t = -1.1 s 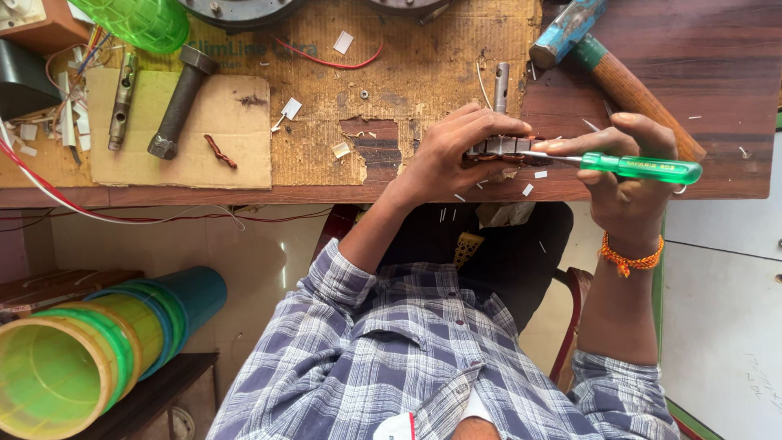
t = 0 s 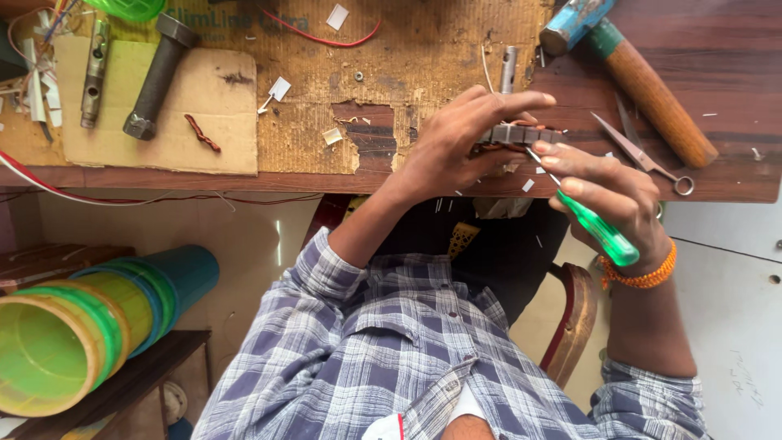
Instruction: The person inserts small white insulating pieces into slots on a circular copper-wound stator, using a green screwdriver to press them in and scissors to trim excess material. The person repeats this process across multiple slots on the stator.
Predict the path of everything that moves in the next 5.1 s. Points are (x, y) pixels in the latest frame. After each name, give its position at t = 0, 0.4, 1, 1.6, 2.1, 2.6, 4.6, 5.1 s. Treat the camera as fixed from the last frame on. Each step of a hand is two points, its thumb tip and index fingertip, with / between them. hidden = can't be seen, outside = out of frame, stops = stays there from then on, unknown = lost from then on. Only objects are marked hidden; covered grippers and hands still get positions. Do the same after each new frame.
circular copper-wound stator: (513, 134) (499, 151) (504, 148) (512, 154) (496, 150) (504, 143) (510, 129) (510, 129)
green screwdriver: (584, 215) (604, 119) (563, 105) stops
small white insulating paper piece: (280, 88) (280, 88) (280, 88) (280, 88) (280, 88) (280, 88) hidden (246, 89)
left hand: (519, 160)/(540, 105) (506, 168)/(521, 126) (494, 163)/(522, 118) (499, 168)/(520, 128) (490, 162)/(504, 118) (492, 161)/(506, 120) (291, 80)/(289, 68) (269, 102)/(258, 61)
right hand: (550, 199)/(576, 175) (569, 133)/(588, 110) (506, 180)/(531, 152) (520, 155)/(519, 163) (499, 145)/(511, 153) (500, 140)/(517, 151) unknown

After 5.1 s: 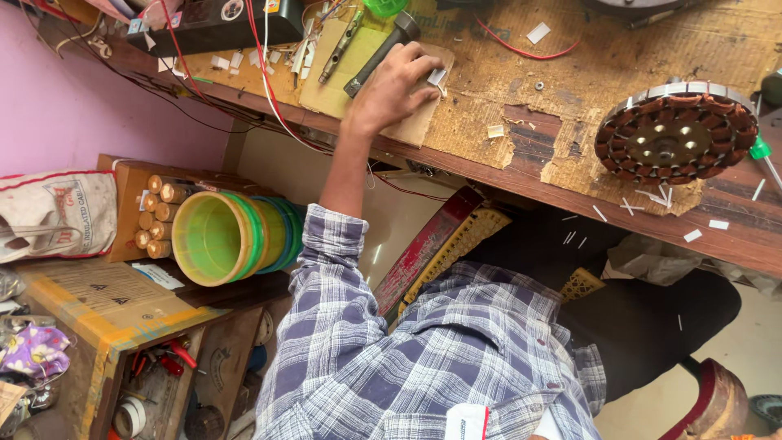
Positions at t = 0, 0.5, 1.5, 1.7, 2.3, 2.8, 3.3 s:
metal scissors: hidden hidden (662, 270) (662, 274) (658, 264) (676, 305) (599, 306)
small white insulating paper piece: (436, 76) (462, 57) hidden hidden hidden (589, 244) (626, 254)
left hand: (454, 83)/(460, 48) (462, 57)/(465, 38) (579, 269)/(587, 261) (582, 269)/(589, 258) (580, 271)/(586, 265) (590, 241)/(603, 229) (633, 245)/(637, 243)

